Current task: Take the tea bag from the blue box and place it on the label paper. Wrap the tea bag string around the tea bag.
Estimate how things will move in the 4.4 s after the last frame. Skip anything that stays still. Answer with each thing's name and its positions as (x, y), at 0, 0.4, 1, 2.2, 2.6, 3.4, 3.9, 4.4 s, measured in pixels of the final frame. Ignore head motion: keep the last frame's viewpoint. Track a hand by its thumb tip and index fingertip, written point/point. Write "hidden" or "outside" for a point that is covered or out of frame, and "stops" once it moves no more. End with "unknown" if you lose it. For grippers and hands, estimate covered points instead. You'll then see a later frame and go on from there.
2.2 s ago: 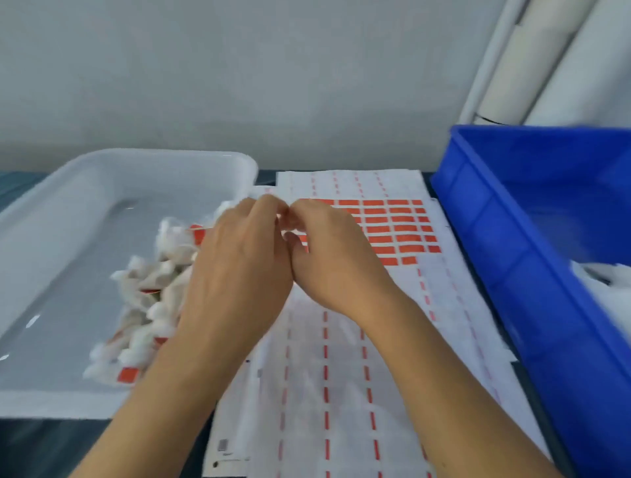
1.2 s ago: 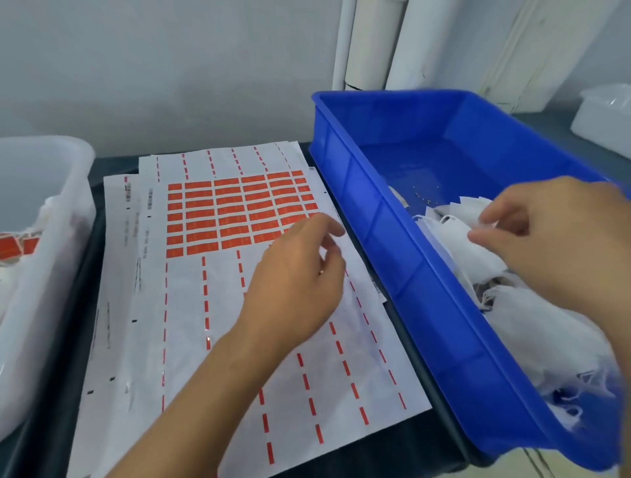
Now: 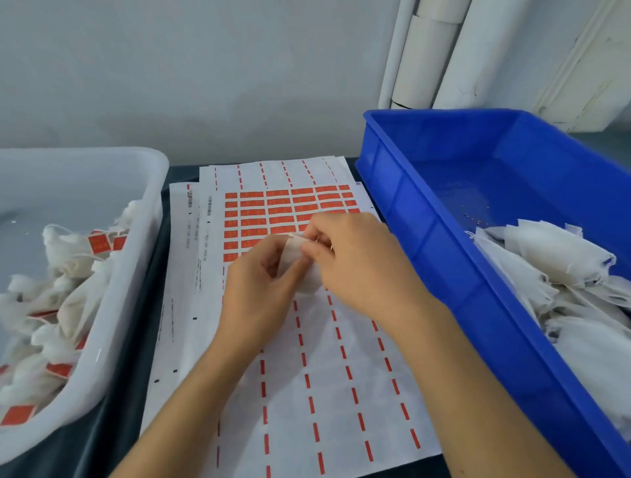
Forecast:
white tea bag with string: (298, 262) (283, 262) (287, 264) (285, 263) (284, 277) (274, 272) (264, 252) (271, 266)
left hand: (307, 252)/(307, 249) (290, 257)/(291, 233) (287, 253)/(291, 271) (296, 251)/(311, 262) (271, 254)/(296, 260) (269, 251)/(293, 261) (261, 236)/(283, 232) (286, 255)/(294, 265)
right hand: (298, 240)/(302, 240) (271, 236)/(272, 237) (295, 192)/(290, 199) (285, 249)/(272, 248) (294, 237)/(286, 234) (296, 225)/(292, 226) (278, 255)/(277, 246) (280, 249)/(277, 245)

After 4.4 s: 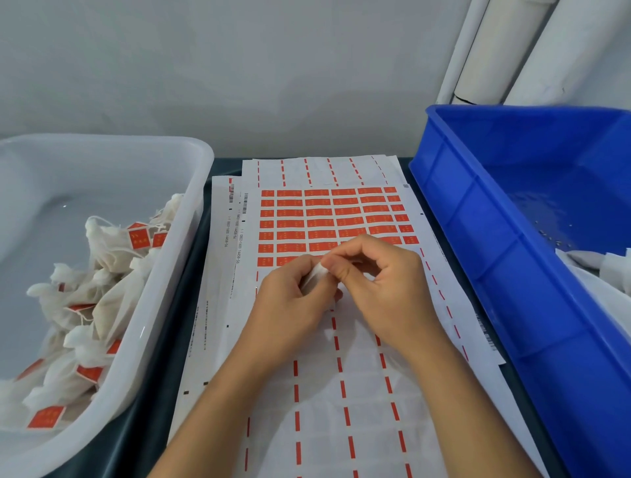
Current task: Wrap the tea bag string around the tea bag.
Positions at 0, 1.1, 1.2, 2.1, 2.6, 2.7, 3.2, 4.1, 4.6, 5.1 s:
left hand: (333, 266)/(341, 278) (333, 266)/(340, 266) (332, 262)/(338, 261) (327, 253)/(336, 270) (319, 252)/(335, 271) (319, 254)/(335, 267) (323, 260)/(338, 280) (323, 263)/(343, 267) (344, 268)/(344, 265) (342, 266)/(340, 259)
right hand: (328, 259)/(326, 255) (341, 250)/(330, 258) (340, 250)/(325, 259) (335, 254)/(330, 245) (330, 262)/(329, 253) (330, 265)/(328, 254) (328, 273)/(337, 261) (345, 252)/(347, 258) (351, 249)/(348, 254) (342, 252)/(340, 255)

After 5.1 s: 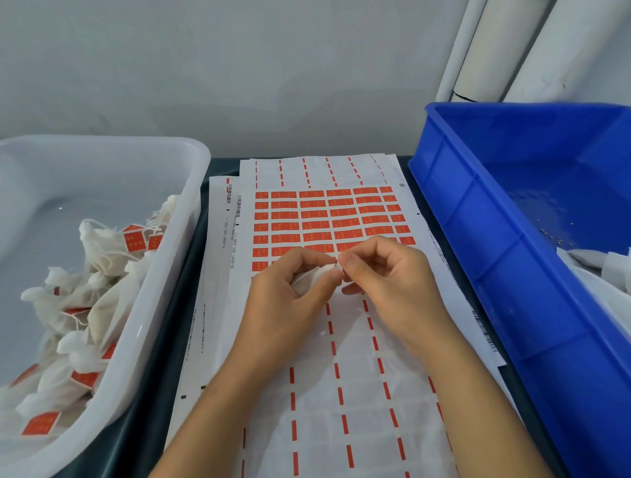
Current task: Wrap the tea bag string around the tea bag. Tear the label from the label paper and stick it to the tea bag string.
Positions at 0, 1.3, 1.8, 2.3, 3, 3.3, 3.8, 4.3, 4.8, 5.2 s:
white tea bag with string: (313, 280) (321, 289) (307, 286) (301, 302) (308, 313) (311, 315) (311, 317) stops
left hand: (341, 267)/(338, 261) (351, 275)/(356, 281) (326, 268)/(339, 274) (308, 253)/(321, 262) (298, 257)/(318, 251) stops
right hand: (340, 253)/(339, 257) (387, 227)/(367, 245) (380, 227)/(370, 236) (380, 251)/(397, 241) (338, 261)/(374, 248) (349, 255)/(377, 247) (343, 257)/(382, 250) (340, 258)/(367, 249) (346, 261)/(364, 261) (362, 247)/(375, 249)

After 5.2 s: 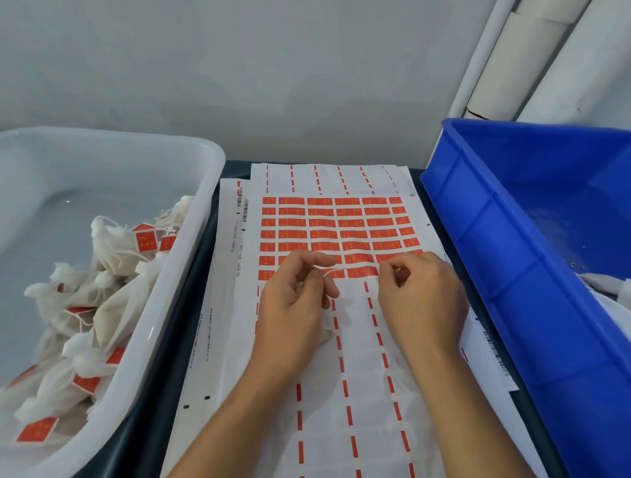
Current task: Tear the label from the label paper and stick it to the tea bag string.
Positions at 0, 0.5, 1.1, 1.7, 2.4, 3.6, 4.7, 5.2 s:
red sticker label: (377, 271) (369, 272) (374, 273) (376, 271) (372, 268) (373, 267) (391, 260) (395, 234)
left hand: (314, 267)/(335, 263) (316, 268)/(338, 266) (318, 268)/(339, 266) (317, 267)/(338, 264) (317, 267)/(339, 265) (312, 267)/(336, 264) (316, 266)/(331, 257) (327, 265)/(329, 253)
right hand: (375, 260)/(388, 262) (339, 272)/(367, 262) (360, 260)/(370, 270) (366, 259)/(374, 278) (361, 254)/(376, 272) (364, 255)/(372, 265) (390, 249)/(392, 260) (406, 228)/(403, 228)

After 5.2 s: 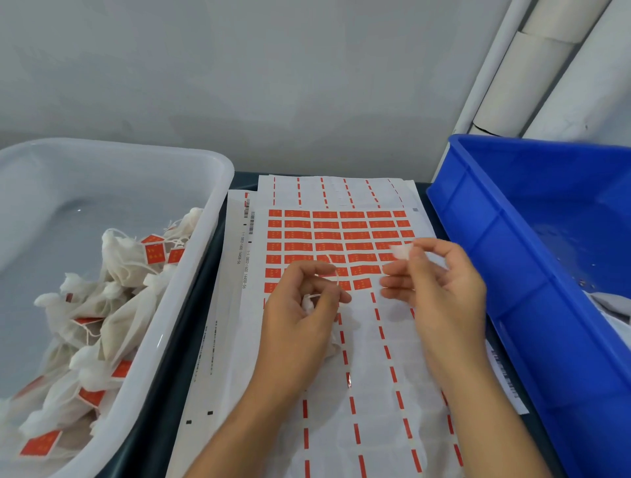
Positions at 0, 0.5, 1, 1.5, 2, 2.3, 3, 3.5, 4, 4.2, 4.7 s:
red sticker label: (402, 251) (372, 234) (368, 248) (367, 246) (390, 232) (386, 246) (377, 245) (394, 249) (390, 263) (349, 281) (349, 279)
left hand: (333, 280)/(335, 268) (331, 278)/(341, 269) (324, 277)/(336, 270) (325, 275)/(335, 267) (349, 282)/(357, 298) (339, 275)/(353, 291) (336, 270)/(346, 284) (344, 282)/(353, 297) (335, 276)/(345, 291) (332, 275)/(347, 293) (335, 276)/(354, 292)
right hand: (413, 245)/(410, 244) (359, 270)/(364, 248) (356, 276)/(362, 258) (357, 279)/(364, 252) (393, 259)/(387, 243) (385, 262)/(397, 232) (360, 281)/(382, 231) (392, 261)/(395, 234) (384, 266)/(373, 259) (354, 278)/(347, 271) (353, 274)/(349, 268)

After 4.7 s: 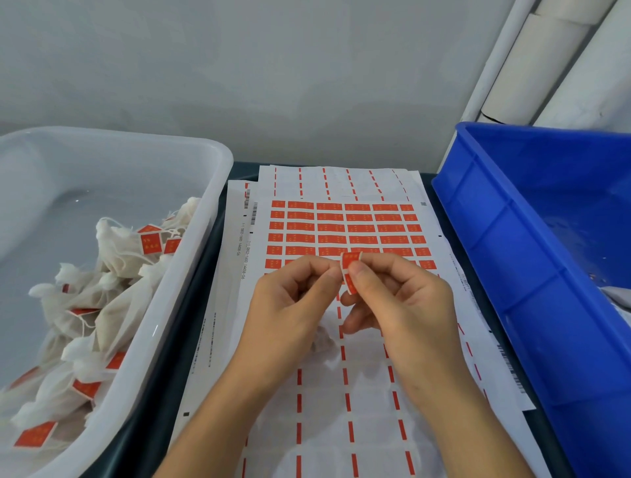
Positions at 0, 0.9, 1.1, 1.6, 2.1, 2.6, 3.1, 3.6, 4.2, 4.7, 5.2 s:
white tea bag with string: (321, 339) (318, 336) (318, 334) (320, 338) (321, 339) (319, 299) (318, 298) (315, 292) (314, 287) stops
left hand: (336, 268)/(355, 284) (335, 266)/(346, 284) (335, 267)/(345, 286) (340, 273)/(347, 286) (346, 274)/(349, 288) (356, 283)/(342, 284) (348, 281)/(349, 267) (346, 276)/(347, 275) (340, 276)/(344, 273) (342, 276)/(347, 275) (334, 274)/(336, 274)
right hand: (354, 265)/(350, 259) (380, 259)/(358, 249) (359, 270)/(344, 272) (362, 273)/(354, 276) (353, 279)/(350, 278) (361, 274)/(356, 277) (366, 269)/(357, 271) (364, 265)/(355, 259) (364, 263)/(354, 255) (367, 263)/(356, 258) (343, 286)/(338, 275)

